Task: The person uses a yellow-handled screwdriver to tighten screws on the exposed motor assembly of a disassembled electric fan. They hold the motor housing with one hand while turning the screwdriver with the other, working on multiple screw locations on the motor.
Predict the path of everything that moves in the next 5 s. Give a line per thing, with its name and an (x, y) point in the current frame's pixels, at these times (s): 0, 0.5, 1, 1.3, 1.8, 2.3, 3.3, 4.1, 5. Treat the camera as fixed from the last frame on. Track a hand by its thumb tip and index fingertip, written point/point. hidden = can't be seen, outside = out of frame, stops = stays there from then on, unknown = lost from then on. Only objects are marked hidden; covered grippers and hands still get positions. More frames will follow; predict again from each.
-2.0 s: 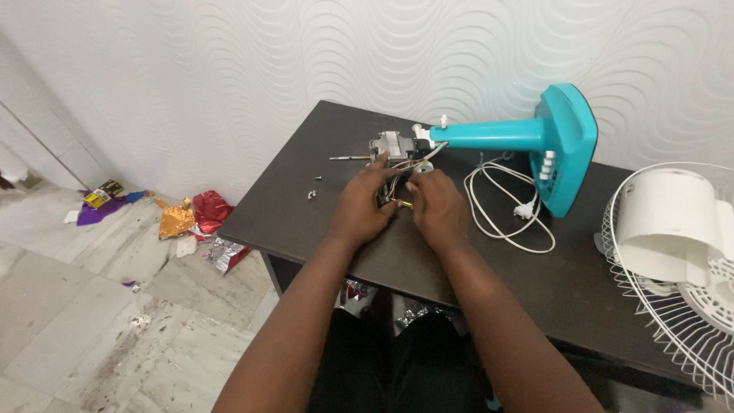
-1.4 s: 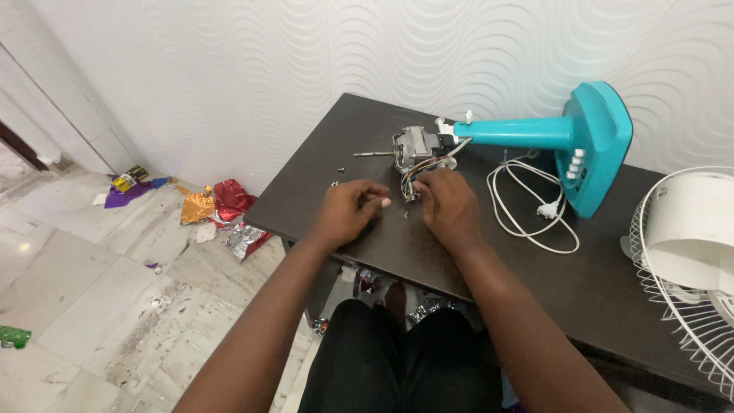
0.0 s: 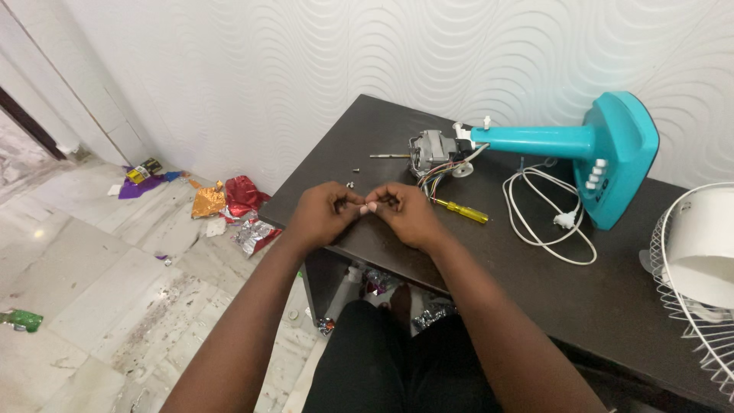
round white plastic gear: (462, 169) (462, 169) (462, 169) (462, 169) (462, 169) (462, 169) (462, 175) (465, 207) (437, 203)
small metal screw: (367, 205) (357, 200) (348, 194) (356, 195) (356, 191) hidden hidden hidden hidden
left hand: (363, 211)/(357, 201) (346, 201)/(339, 199) (344, 200)/(337, 197) (341, 198)/(336, 194) (354, 197)/(346, 192) (414, 208)/(402, 194) (425, 196)/(407, 204) (425, 193)/(405, 202) (422, 199)/(404, 204)
right hand: (371, 208)/(370, 202) (378, 205)/(374, 195) (378, 200)/(376, 194) (381, 198)/(378, 192) (411, 191)/(411, 183) (469, 195)/(483, 173) (464, 195)/(474, 176) (483, 185)/(475, 182) (438, 221)/(445, 201)

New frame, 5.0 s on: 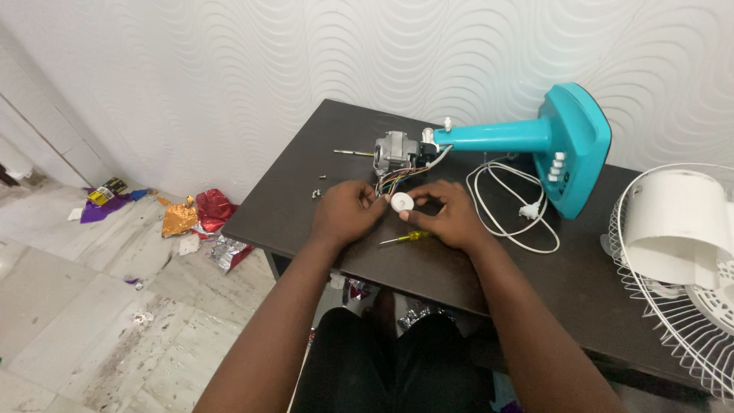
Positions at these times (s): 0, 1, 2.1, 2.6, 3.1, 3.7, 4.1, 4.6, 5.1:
yellow-handled screwdriver: (414, 236) (414, 236) (414, 236) (414, 236) (414, 236) (414, 236) (414, 236) (414, 236) (439, 228)
round white plastic gear: (403, 202) (364, 179) (314, 206) (320, 208) stops
left hand: (387, 200)/(370, 207) (360, 172)/(356, 176) (309, 200)/(304, 199) (310, 192)/(301, 196) (308, 191)/(300, 198) (347, 195)/(344, 189) (393, 204)/(392, 188) (374, 193)/(374, 175) (387, 188)/(368, 170)
right hand: (405, 220)/(411, 200) (370, 205)/(379, 173) (376, 207)/(392, 169) (383, 208)/(392, 195) (394, 205)/(398, 199) (403, 203)/(402, 181) (418, 199)/(419, 185) (415, 198)/(417, 189) (423, 235)/(415, 192)

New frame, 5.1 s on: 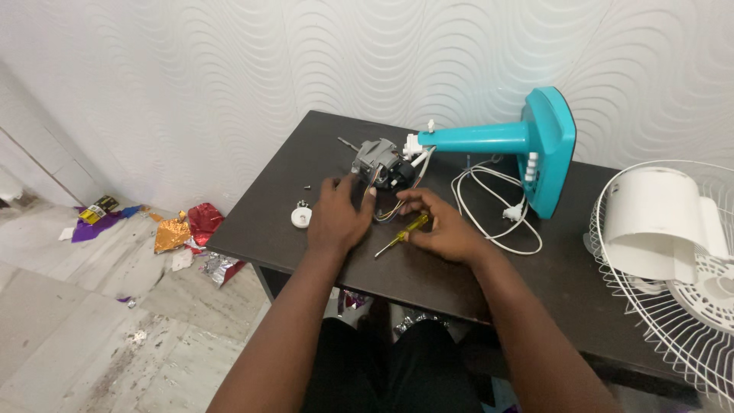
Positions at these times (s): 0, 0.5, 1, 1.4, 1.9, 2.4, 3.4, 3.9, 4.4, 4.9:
yellow-handled screwdriver: (405, 232) (418, 210) (428, 193) (420, 190) (416, 190) (422, 188) (448, 183) (455, 183) stops
metal fan motor assembly: (380, 162) (380, 160) (379, 162) (377, 161) (377, 158) (379, 159) (384, 167) (385, 169) (391, 172) (390, 173)
left hand: (371, 193)/(352, 176) (375, 195)/(349, 169) (378, 205)/(361, 160) (377, 205)/(341, 157) (371, 197)/(340, 166) (366, 182)/(346, 183) (391, 187)/(349, 188) (392, 193)/(353, 178) (389, 198)/(359, 161) (386, 200)/(360, 163)
right hand: (408, 238)/(399, 196) (423, 215)/(424, 199) (441, 184)/(436, 194) (420, 197)/(426, 189) (419, 194)/(424, 192) (426, 188)/(429, 193) (463, 186)/(459, 184) (471, 178)/(467, 186) (474, 176)/(469, 185) (472, 171)/(465, 184)

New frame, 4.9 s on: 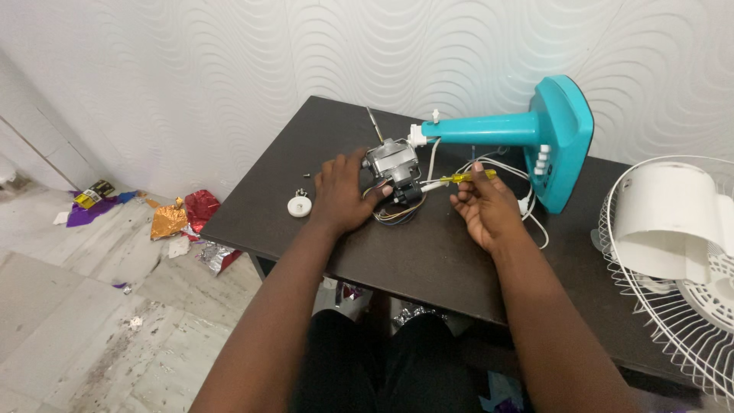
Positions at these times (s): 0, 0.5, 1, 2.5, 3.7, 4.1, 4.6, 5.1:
right hand: (478, 164)/(470, 177) (474, 163)/(467, 178) (469, 163)/(466, 177) (459, 175)/(479, 152) (457, 168)/(475, 150) (461, 166)/(475, 150) (467, 165)/(475, 152) (460, 171)/(481, 152)

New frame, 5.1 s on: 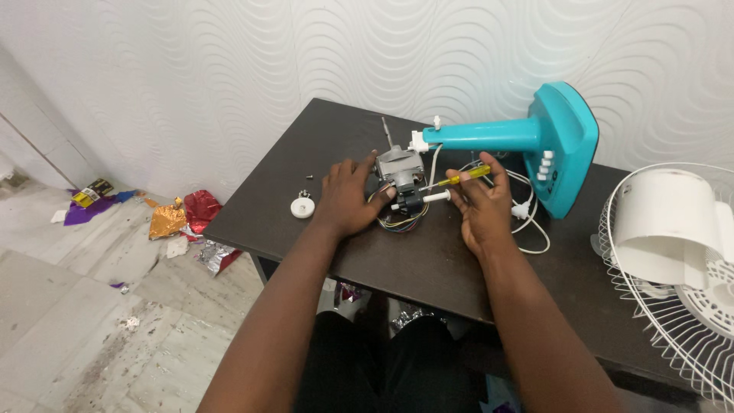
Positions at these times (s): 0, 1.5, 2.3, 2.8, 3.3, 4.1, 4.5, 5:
yellow-handled screwdriver: (455, 179) (457, 183) (458, 182) (459, 183) (468, 185) (459, 191) stops
right hand: (463, 176)/(484, 157) (458, 176)/(479, 154) (463, 170)/(484, 155) (465, 171)/(481, 160) (468, 176)/(490, 161) (445, 183)/(472, 171) (439, 185)/(464, 174) (411, 199)/(417, 196)

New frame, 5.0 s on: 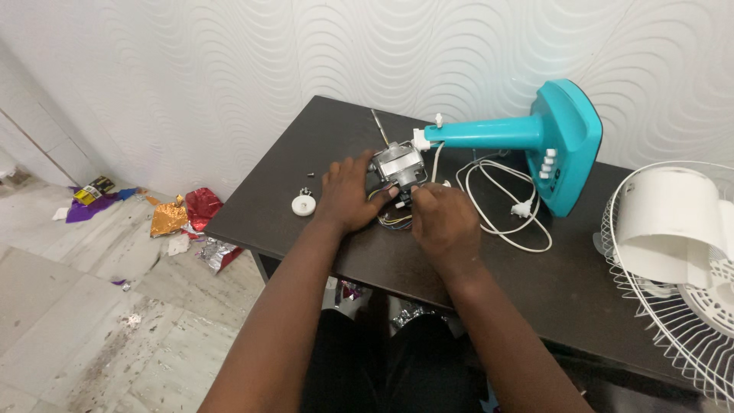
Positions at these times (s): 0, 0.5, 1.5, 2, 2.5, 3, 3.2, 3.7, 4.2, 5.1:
yellow-handled screwdriver: (457, 192) (458, 193) (458, 193) (456, 196) (453, 199) (463, 192) (460, 192) (457, 193) (415, 215) (464, 189)
right hand: (414, 196)/(419, 193) (441, 184)/(463, 178) (438, 186)/(462, 177) (420, 197)/(425, 191) (432, 185)/(441, 180) (444, 187)/(458, 182) (442, 187)/(455, 181) (438, 189)/(448, 184) (419, 213)/(409, 194) (447, 181)/(451, 178)

